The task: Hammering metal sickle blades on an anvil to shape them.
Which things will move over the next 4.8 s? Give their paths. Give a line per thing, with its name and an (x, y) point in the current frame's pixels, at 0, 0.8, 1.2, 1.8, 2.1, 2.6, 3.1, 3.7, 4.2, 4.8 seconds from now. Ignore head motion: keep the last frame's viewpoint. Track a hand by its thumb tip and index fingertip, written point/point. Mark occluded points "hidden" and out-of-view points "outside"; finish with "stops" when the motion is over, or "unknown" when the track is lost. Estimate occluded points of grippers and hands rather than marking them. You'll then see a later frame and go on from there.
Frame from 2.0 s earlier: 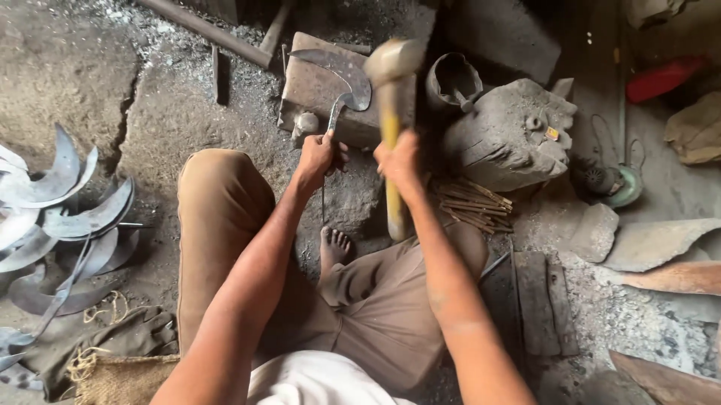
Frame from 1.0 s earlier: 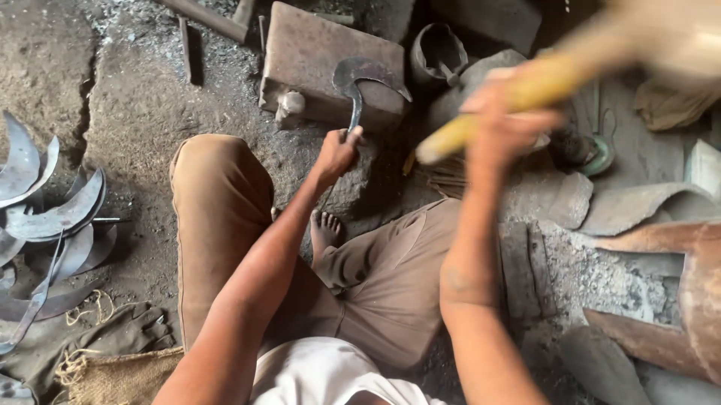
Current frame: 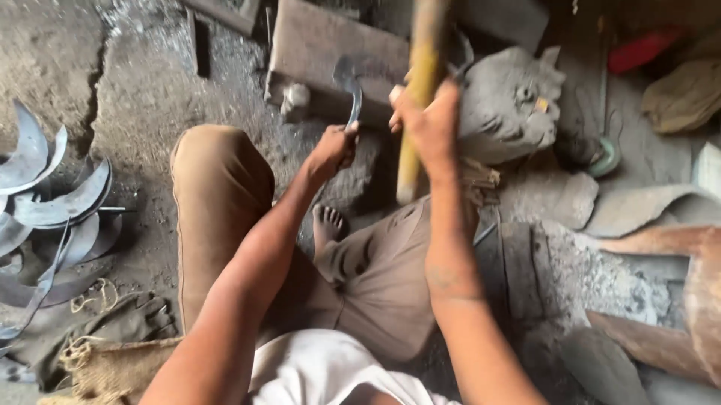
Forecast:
hammer with yellow handle: (424, 68) (368, 83) (468, 47) (416, 66) (439, 66) (450, 75) (398, 93) (402, 110) (396, 115) (390, 109)
curved metal sickle blade: (347, 77) (345, 76) (339, 72) (318, 74) (314, 72) (308, 71) (305, 74) (343, 45) (346, 54) (299, 93)
left hand: (357, 125)/(353, 144) (358, 120)/(356, 140) (357, 120)/(357, 139) (349, 120)/(352, 141) (345, 123)/(347, 144) (340, 118)/(342, 140) (336, 120)/(340, 142) (318, 111)/(326, 111) (312, 107)/(304, 88) (291, 107)/(289, 114)
right hand: (392, 94)/(404, 93) (363, 106)/(378, 102) (424, 52)/(431, 57) (410, 81)/(417, 88) (413, 83)/(426, 87) (422, 88)/(432, 93) (387, 115)/(398, 109) (378, 111)/(389, 104) (368, 128)/(364, 136) (389, 116)/(406, 105)

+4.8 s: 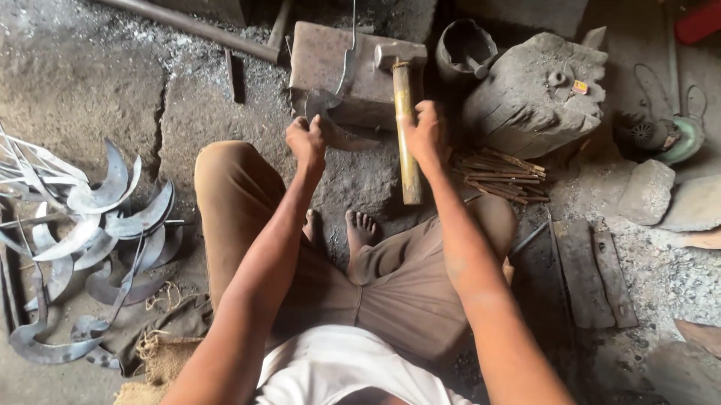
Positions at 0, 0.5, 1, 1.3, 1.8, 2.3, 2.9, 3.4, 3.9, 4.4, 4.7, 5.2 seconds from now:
hammer with yellow handle: (403, 107) (403, 104) (400, 113) (479, 35) (384, 92) (426, 85) (393, 79) (405, 82) (419, 115) (442, 123) (404, 130) (464, 122)
curved metal sickle blade: (323, 102) (316, 110) (351, 124) (354, 122) (357, 117) (342, 99) (340, 91) (336, 102) (339, 98) (350, 150) (338, 153) (342, 162)
left hand: (316, 115)/(315, 122) (322, 119)/(331, 124) (345, 129)/(351, 124) (346, 132)/(352, 125) (346, 127)/(352, 123) (351, 117)/(350, 125) (349, 118)/(339, 127) (344, 121)/(345, 130) (336, 123)/(340, 112) (347, 166)/(344, 152) (338, 162)/(337, 154) (339, 172)/(344, 162)
right hand: (403, 113)/(419, 102) (395, 116)/(398, 120) (386, 133)/(394, 135) (456, 84)/(475, 75) (398, 116)/(410, 118) (418, 123)/(426, 121) (401, 125)/(410, 120) (432, 100)/(438, 98) (410, 139)/(419, 137) (455, 88)/(433, 117) (414, 107)/(410, 130) (437, 94)/(433, 122)

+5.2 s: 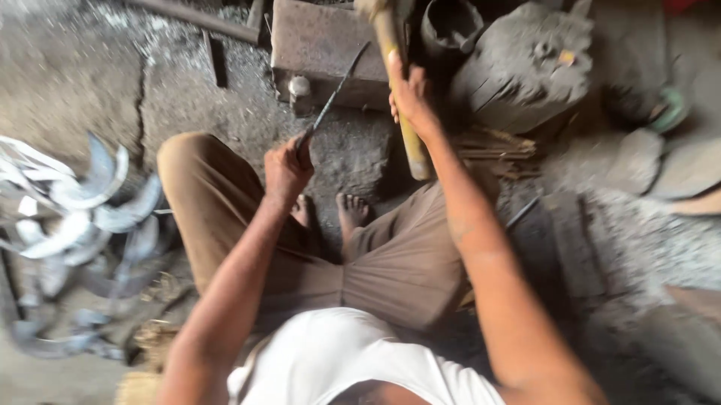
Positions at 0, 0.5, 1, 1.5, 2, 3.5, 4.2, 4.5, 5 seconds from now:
hammer with yellow handle: (395, 70) (399, 67) (378, 63) (403, 84) (417, 102) stops
curved metal sickle blade: (309, 133) (338, 152) (308, 144) (313, 152) (249, 171) (364, 252) (372, 251) (391, 247) (353, 146)
short wooden handle: hidden hidden hidden hidden hidden (575, 178) (569, 164) (500, 152) (411, 88)
left hand: (307, 143)/(310, 133) (344, 179)/(347, 151) (308, 157)/(313, 151) (308, 171)/(316, 166) (245, 177)/(252, 175) (351, 253)/(348, 258) (362, 256)/(358, 270) (377, 262)/(387, 260) (325, 135)/(314, 111)
right hand: (393, 57)/(395, 87) (392, 73)/(401, 92) (393, 57)/(398, 82) (375, 82)/(388, 90) (501, 160)/(506, 166) (639, 147)/(620, 157) (636, 135)/(614, 146) (564, 97)/(548, 125) (396, 60)/(402, 76)

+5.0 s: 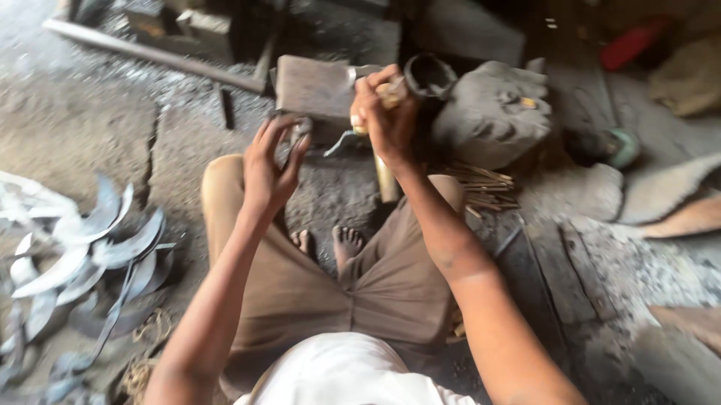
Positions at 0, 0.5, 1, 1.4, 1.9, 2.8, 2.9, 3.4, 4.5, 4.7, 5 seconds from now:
hammer with yellow handle: (381, 141) (375, 124) (365, 107) (447, 63) (403, 112) (502, 216) (504, 252) (511, 266) (511, 214) (511, 218) (511, 226)
curved metal sickle blade: (332, 150) (317, 125) hidden hidden hidden (299, 183) (321, 191) (344, 193) (337, 198) stops
short wooden handle: (381, 101) (328, 83) (331, 87) (332, 97) (326, 94) (324, 92) (328, 92) (336, 120) (334, 127) stops
short metal chisel: (222, 106) (222, 106) (222, 106) (222, 106) (222, 106) (222, 106) (222, 106) (222, 106) (245, 34) (314, 47) (330, 69)
left hand: (308, 142)/(299, 121) (355, 88)/(349, 97) (356, 94)/(346, 108) (357, 102)/(342, 114) (355, 97)/(345, 108) (343, 83)/(342, 92) (334, 75)/(347, 83) (340, 118)/(333, 131) (251, 38)/(258, 34) (324, 61)/(326, 57) (342, 83)/(333, 78)
right hand: (368, 78)/(373, 91) (365, 139)/(384, 119) (364, 93)/(356, 101) (418, 73)/(424, 63) (379, 126)/(388, 118) (444, 220)/(457, 211) (448, 245)/(466, 236) (443, 243)/(465, 235) (450, 212)/(462, 203) (449, 216)/(461, 208) (442, 220)/(456, 211)

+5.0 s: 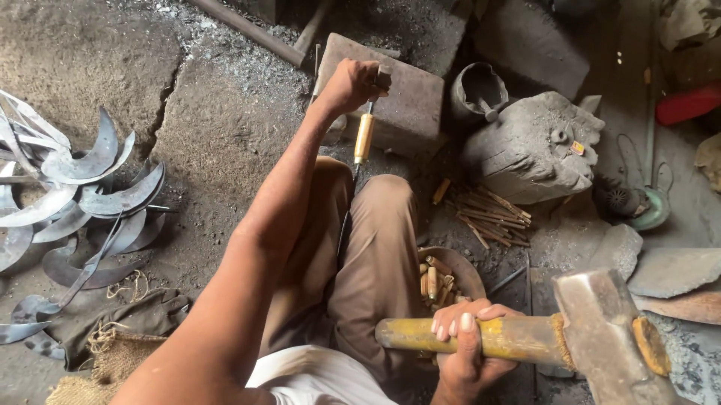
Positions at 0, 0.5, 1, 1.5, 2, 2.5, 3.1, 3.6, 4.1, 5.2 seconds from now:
hammer with yellow handle: (535, 340) (533, 330) (568, 153) (443, 218) (500, 164) (394, 131) (400, 155) (398, 131) (463, 129) (407, 181)
curved metal sickle blade: (346, 219) (346, 219) (346, 219) (346, 219) (334, 218) (323, 217) (327, 218) (328, 220) hidden hidden
short wooden handle: (364, 137) (364, 137) (364, 137) (364, 137) (371, 138) (368, 125) (368, 112) (371, 117) (356, 120) (342, 117)
short metal chisel: (381, 81) (382, 81) (383, 89) (228, 58) (213, 97) stops
left hand: (385, 92)/(378, 83) (384, 96)/(377, 86) (383, 103)/(376, 93) (260, 70)/(260, 78) (379, 146)/(364, 144) (370, 136)/(359, 138) (372, 120)/(357, 124) (375, 127)/(359, 130) (379, 117)/(370, 128) (372, 116)/(367, 116)
right hand: (465, 317)/(484, 312) (468, 310)/(483, 304) (513, 140)/(530, 136) (423, 231)/(432, 231) (499, 174)/(464, 179) (389, 126)/(388, 149) (400, 151)/(396, 173) (393, 127)/(397, 149) (470, 135)/(444, 150) (401, 166)/(398, 190)

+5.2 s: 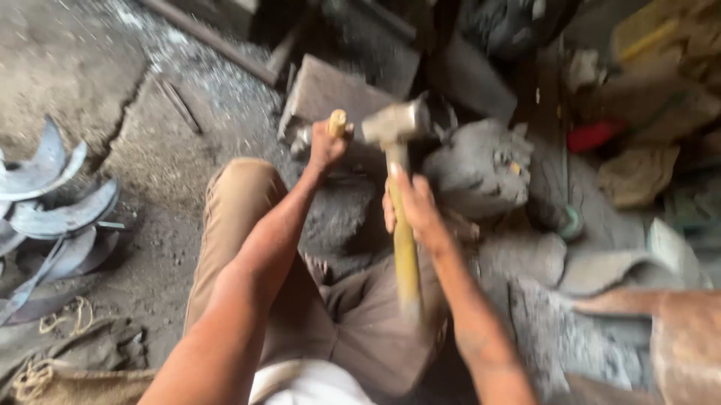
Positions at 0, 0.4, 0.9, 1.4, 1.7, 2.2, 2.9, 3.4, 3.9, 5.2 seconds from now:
hammer with yellow handle: (400, 186) (444, 186) (390, 120) (393, 116) (385, 152) (401, 161) (402, 165) (540, 146) (439, 136) (439, 127)
curved metal sickle blade: hidden (323, 213) (322, 223) (323, 219) (318, 218) (317, 221) (433, 146) (383, 135) (378, 141) (393, 148)
short wooden handle: (337, 124) (343, 113) (348, 122) (348, 119) (351, 120) (364, 117) (406, 215) (350, 219) (345, 225) (346, 223)
left hand: (358, 125)/(352, 125) (345, 133)/(341, 142) (346, 132)/(347, 153) (344, 130)/(348, 151) (345, 129)/(344, 152) (348, 128)/(340, 123) (369, 215)/(359, 165) (346, 172)/(347, 192) (345, 177)/(346, 197) (352, 180)/(347, 202)
right hand: (396, 171)/(390, 194) (453, 170)/(431, 191) (401, 96)/(390, 122) (390, 104)/(381, 128) (378, 134)/(378, 156) (398, 136)/(394, 160) (394, 159)/(396, 171) (521, 148)/(498, 146) (428, 142)/(427, 155) (403, 139)/(406, 154)

